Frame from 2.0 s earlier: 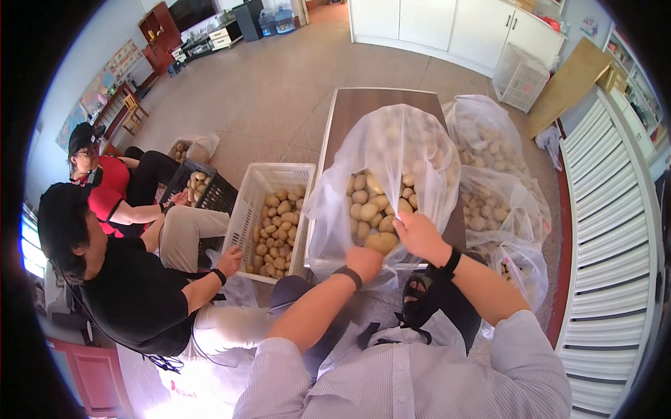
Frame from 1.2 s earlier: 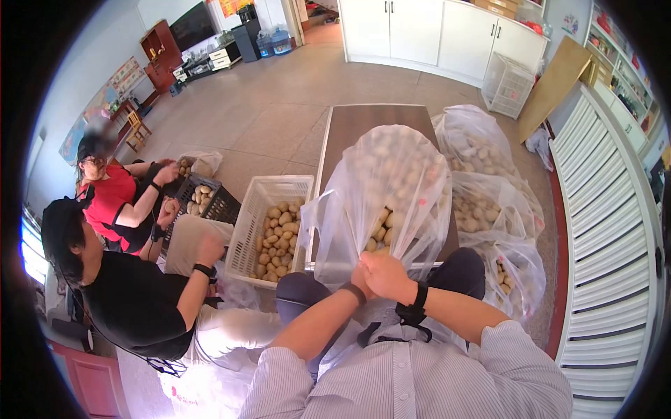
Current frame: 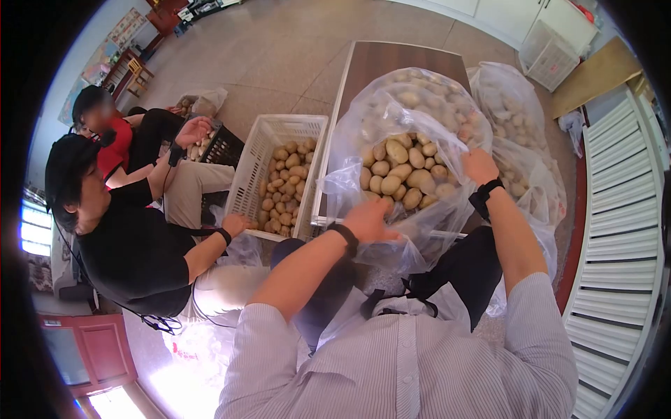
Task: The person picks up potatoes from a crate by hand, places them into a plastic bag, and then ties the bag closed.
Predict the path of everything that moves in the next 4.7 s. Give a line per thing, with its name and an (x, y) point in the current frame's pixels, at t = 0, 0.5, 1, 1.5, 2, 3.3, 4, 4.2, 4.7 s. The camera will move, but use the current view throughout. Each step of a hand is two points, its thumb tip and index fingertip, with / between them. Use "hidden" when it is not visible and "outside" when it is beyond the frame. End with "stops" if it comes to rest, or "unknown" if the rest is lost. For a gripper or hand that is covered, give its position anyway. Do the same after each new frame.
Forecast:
large oblong potato: hidden hidden hidden hidden hidden (407, 201) (378, 198) (361, 186) (285, 182)
left hand: (394, 233)/(387, 209) (339, 168)/(323, 150) (348, 172)/(339, 161) (384, 231)/(387, 227) (393, 239)/(392, 248) (379, 228)/(381, 225) (381, 201)/(375, 181) (358, 181)/(363, 180) (271, 171)/(277, 172)
right hand: (465, 153)/(470, 157) (441, 151)/(443, 139) (429, 164)/(434, 147) (416, 239)/(412, 236) (411, 224)/(414, 220) (403, 215)/(416, 196) (400, 175)/(382, 197) (396, 174)/(383, 199) (402, 197)/(402, 200)

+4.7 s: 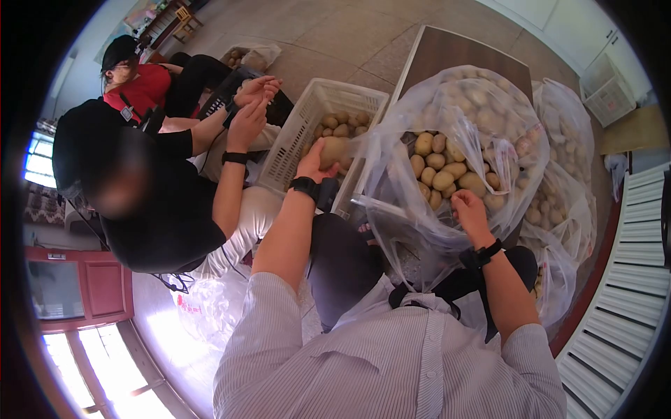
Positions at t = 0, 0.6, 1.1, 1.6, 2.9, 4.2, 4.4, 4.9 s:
large oblong potato: (335, 153) (329, 183) (321, 170) stops
yellow-brown potato: hidden (422, 192) (422, 192) (419, 192) hidden (342, 162) hidden hidden
left hand: (323, 138)/(328, 141) (318, 173)/(318, 176) (382, 152)/(384, 152) (409, 190)/(411, 186) (428, 196)/(430, 185) (337, 159)/(339, 159) (342, 153)/(344, 155) (354, 150)/(355, 149)
right hand: (454, 197)/(452, 200) (453, 207)/(456, 197) (427, 220)/(425, 208) (422, 218)/(414, 211) (430, 181)/(418, 203) (418, 209)/(417, 188) (419, 207)/(418, 187) (419, 199)/(425, 179)

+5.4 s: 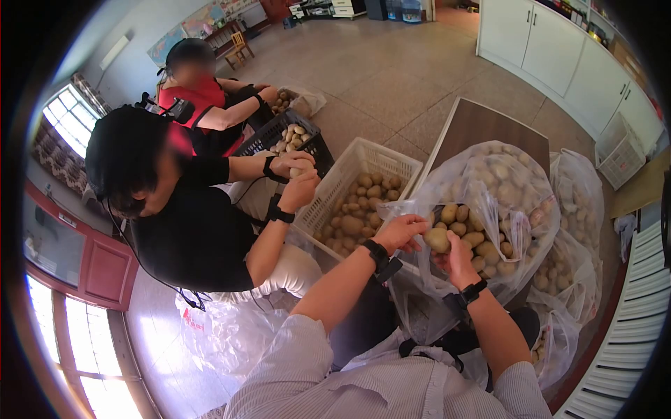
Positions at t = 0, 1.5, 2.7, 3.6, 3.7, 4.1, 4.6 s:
left hand: (425, 223)/(425, 224) (378, 218)/(375, 217) (420, 216)/(419, 213) (443, 245)/(441, 245) (442, 244)/(441, 245) (448, 206)/(448, 206) (462, 179)/(461, 180)
right hand: (450, 231)/(439, 240) (412, 256)/(414, 257) (387, 269)/(390, 260) (472, 270)/(476, 260) (473, 271)/(477, 261) (440, 286)/(443, 269) (346, 341)/(347, 338)

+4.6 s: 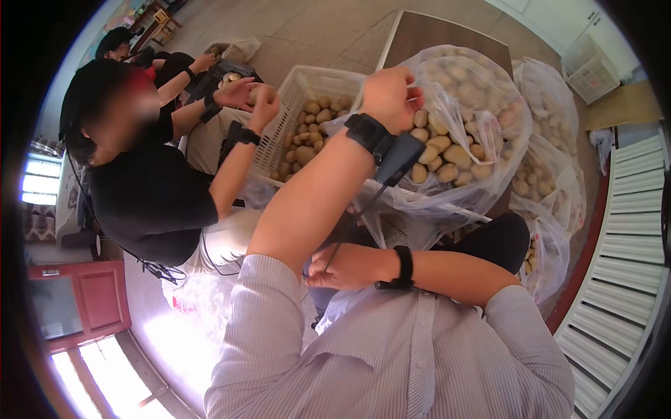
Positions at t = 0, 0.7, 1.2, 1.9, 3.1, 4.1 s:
small tan potato: (447, 173) (447, 173) (445, 172) (444, 171) (413, 141) (314, 148)
left hand: (408, 72)/(407, 74) (375, 126)/(375, 127) (389, 113)/(389, 114) (406, 147)/(406, 147) (414, 135)/(414, 135) (310, 141)/(313, 144)
right hand: (313, 281)/(315, 277) (400, 243)/(398, 233) (443, 180)/(446, 169) (445, 179)/(450, 168) (448, 158)/(443, 169) (459, 176)/(465, 168)

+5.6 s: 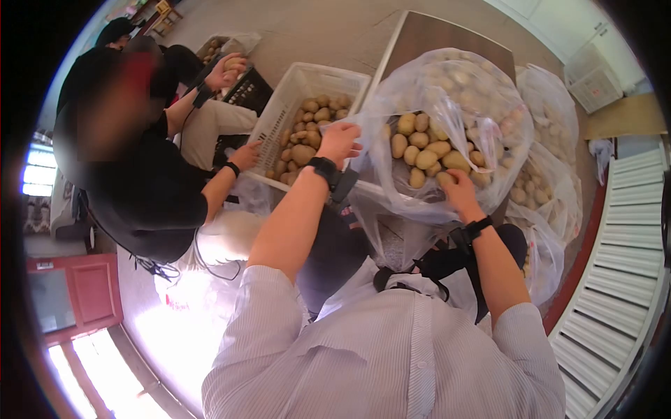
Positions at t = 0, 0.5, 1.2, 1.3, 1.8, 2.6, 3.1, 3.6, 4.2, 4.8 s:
yellow-brown potato: (446, 179) (420, 163) (353, 123) (338, 125) hidden hidden hidden hidden hidden hidden
oval yellow potato: (426, 159) (426, 159) (426, 159) (426, 159) (426, 159) (431, 165) (408, 160) (365, 119) (318, 152) hidden
left hand: (361, 129)/(360, 129) (406, 148)/(403, 145) (357, 121)/(356, 116) (339, 120)/(340, 116) (309, 159)/(306, 154) (336, 121)/(335, 118) (411, 167)/(415, 151) (372, 120)/(370, 113) (317, 141)/(316, 141) (312, 142)/(311, 142)
right hand: (445, 180)/(447, 172) (427, 154)/(419, 169) (428, 164)/(429, 154) (429, 169)/(429, 153) (430, 173)/(425, 154) (436, 161)/(430, 167) (419, 148)/(410, 165) (411, 171)/(413, 167) (416, 188)/(413, 176) (418, 191)/(413, 181)

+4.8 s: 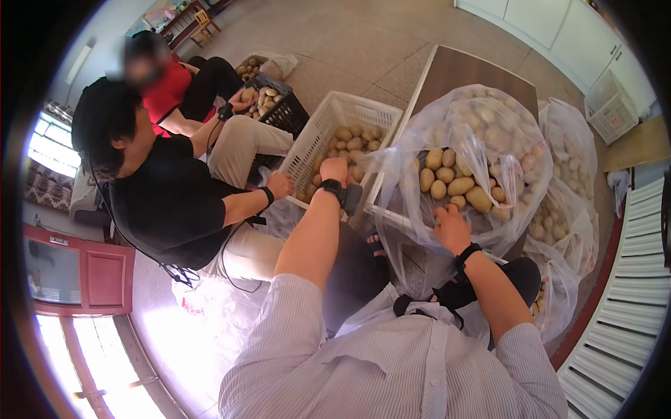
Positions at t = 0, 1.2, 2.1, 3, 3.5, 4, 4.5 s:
small round potato: (438, 190) (438, 190) (438, 190) (452, 200) (424, 189) (405, 171) hidden
left hand: (345, 170)/(344, 170) (435, 198)/(437, 188) (342, 180)/(341, 176) (393, 159)/(393, 155) (426, 189)/(428, 179) (411, 171)/(412, 169) (351, 160)/(355, 162)
right hand: (441, 224)/(438, 214) (440, 184)/(430, 204) (457, 213)/(456, 202) (455, 198)/(452, 191) (430, 180)/(424, 192) (435, 193)/(434, 189) (461, 199)/(460, 184)

